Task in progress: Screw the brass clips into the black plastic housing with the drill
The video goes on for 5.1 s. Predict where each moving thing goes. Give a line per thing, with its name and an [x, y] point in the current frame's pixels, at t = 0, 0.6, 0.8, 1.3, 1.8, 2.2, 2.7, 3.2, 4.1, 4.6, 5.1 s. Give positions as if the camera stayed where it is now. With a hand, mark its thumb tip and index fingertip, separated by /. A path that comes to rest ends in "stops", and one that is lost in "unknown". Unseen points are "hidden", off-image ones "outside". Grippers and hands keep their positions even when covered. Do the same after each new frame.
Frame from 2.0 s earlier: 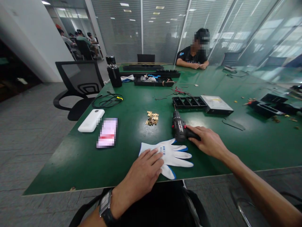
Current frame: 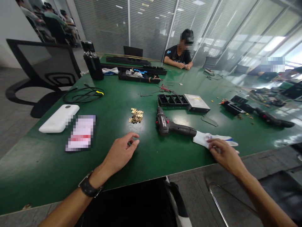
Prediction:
white and blue work glove: [213, 141] [203, 151] [191, 154] [184, 151] [181, 146] stops
black plastic housing: [162, 100] [162, 100] [162, 100] [162, 100] [162, 100] [151, 93] [118, 120] stops
left hand: [140, 141]/[140, 139] [141, 135]/[142, 134] [140, 131]/[141, 132] [135, 128]/[136, 130] [135, 129]/[136, 130] [126, 113]/[130, 116] [117, 109]/[117, 112] [111, 107]/[117, 114] [108, 106]/[121, 112] [112, 107]/[122, 114] [112, 107]/[122, 114]
right hand: [211, 148]/[209, 150] [199, 151]/[196, 149] [188, 155]/[185, 153] [186, 143]/[183, 140] [165, 106]/[164, 103] [152, 106]/[153, 104] [136, 112]/[133, 111] [133, 119]/[134, 117] [135, 120]/[135, 118] stops

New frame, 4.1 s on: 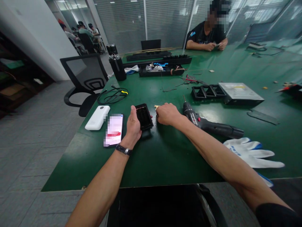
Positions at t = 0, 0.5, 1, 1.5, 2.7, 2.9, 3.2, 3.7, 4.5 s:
black plastic housing: [144, 117] [146, 118] [146, 118] [145, 118] [147, 118] [148, 119] [149, 120] [150, 121] [152, 122]
small brass clip: hidden hidden hidden hidden [158, 103] [153, 103] [152, 106] [153, 109] [154, 111]
left hand: [134, 105]/[145, 110] [138, 105]/[146, 112] [138, 105]/[146, 112] [137, 105]/[147, 112] [150, 115]/[148, 111] [153, 116]/[149, 111] [153, 120]/[151, 111] [154, 120]/[152, 112] [155, 122]/[153, 114]
right hand: [159, 117]/[159, 115] [160, 117]/[159, 115] [161, 116]/[159, 115] [161, 114]/[159, 113] [158, 101]/[156, 100] [154, 100]/[152, 100] [153, 106]/[151, 105] [153, 108]/[152, 109] [153, 109]/[155, 112]

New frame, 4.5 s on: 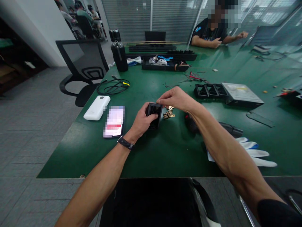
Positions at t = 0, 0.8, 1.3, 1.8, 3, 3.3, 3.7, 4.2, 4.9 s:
left hand: [157, 116]/[156, 108] [155, 115]/[151, 102] [154, 116]/[153, 107] [157, 117]/[156, 106] [157, 119]/[157, 109] [157, 117]/[156, 106] stops
right hand: [156, 103]/[158, 106] [164, 103]/[159, 100] [163, 100]/[161, 101] [159, 101]/[156, 99] [159, 103]/[157, 104] [157, 100]/[157, 100] stops

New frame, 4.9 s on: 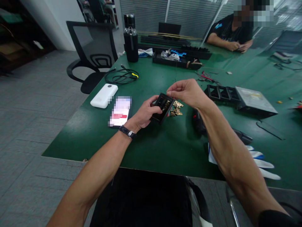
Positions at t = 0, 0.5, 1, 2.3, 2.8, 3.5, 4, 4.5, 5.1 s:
black plastic housing: [163, 108] [164, 107] [163, 108] [158, 105] [159, 105] [159, 105] [158, 105] [157, 105] [163, 107]
right hand: [166, 95]/[168, 95] [167, 93]/[169, 94] [166, 96]/[167, 97] [175, 103]/[177, 103] [182, 105]/[179, 104] [176, 108]/[180, 106] [178, 108]/[181, 106] [176, 107]/[179, 105] [173, 94]/[171, 94]

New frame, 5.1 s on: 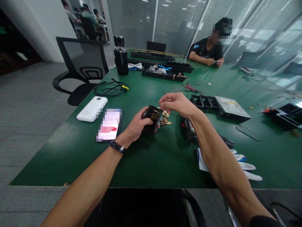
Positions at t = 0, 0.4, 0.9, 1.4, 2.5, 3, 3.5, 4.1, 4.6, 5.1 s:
black plastic housing: [153, 118] [158, 121] [158, 123] [157, 122] [155, 121] [154, 120] [150, 119] stops
small screw: hidden hidden hidden hidden hidden hidden hidden [164, 118] [188, 97] [171, 119]
left hand: [155, 123]/[155, 110] [158, 127]/[159, 114] [158, 128]/[159, 115] [157, 127]/[158, 114] [156, 126]/[156, 110] [156, 124]/[154, 110] [153, 121]/[150, 110] [153, 121]/[150, 110] [153, 120]/[149, 110] [152, 120]/[145, 120]
right hand: [161, 106]/[159, 105] [160, 112]/[160, 110] [161, 112]/[157, 114] [161, 112]/[157, 113] [158, 110]/[156, 109] [160, 105]/[158, 106] [170, 124]/[165, 124] [168, 124]/[165, 124] [186, 98]/[188, 100] [171, 120]/[171, 121]

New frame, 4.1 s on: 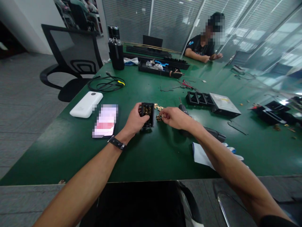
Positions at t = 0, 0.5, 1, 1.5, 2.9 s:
black cordless drill: [202, 129] [202, 129] [202, 129] [202, 129] [228, 141]
small screw: [160, 113] [184, 93] [168, 115] [168, 120] [151, 98]
left hand: [150, 117]/[147, 106] [150, 116]/[146, 106] [148, 116]/[142, 116] [171, 124]/[170, 121] [150, 96]/[150, 97]
right hand: [165, 119]/[161, 120] [182, 94]/[184, 97] [168, 116]/[168, 117] [170, 122]/[166, 122] [200, 151]/[200, 130]

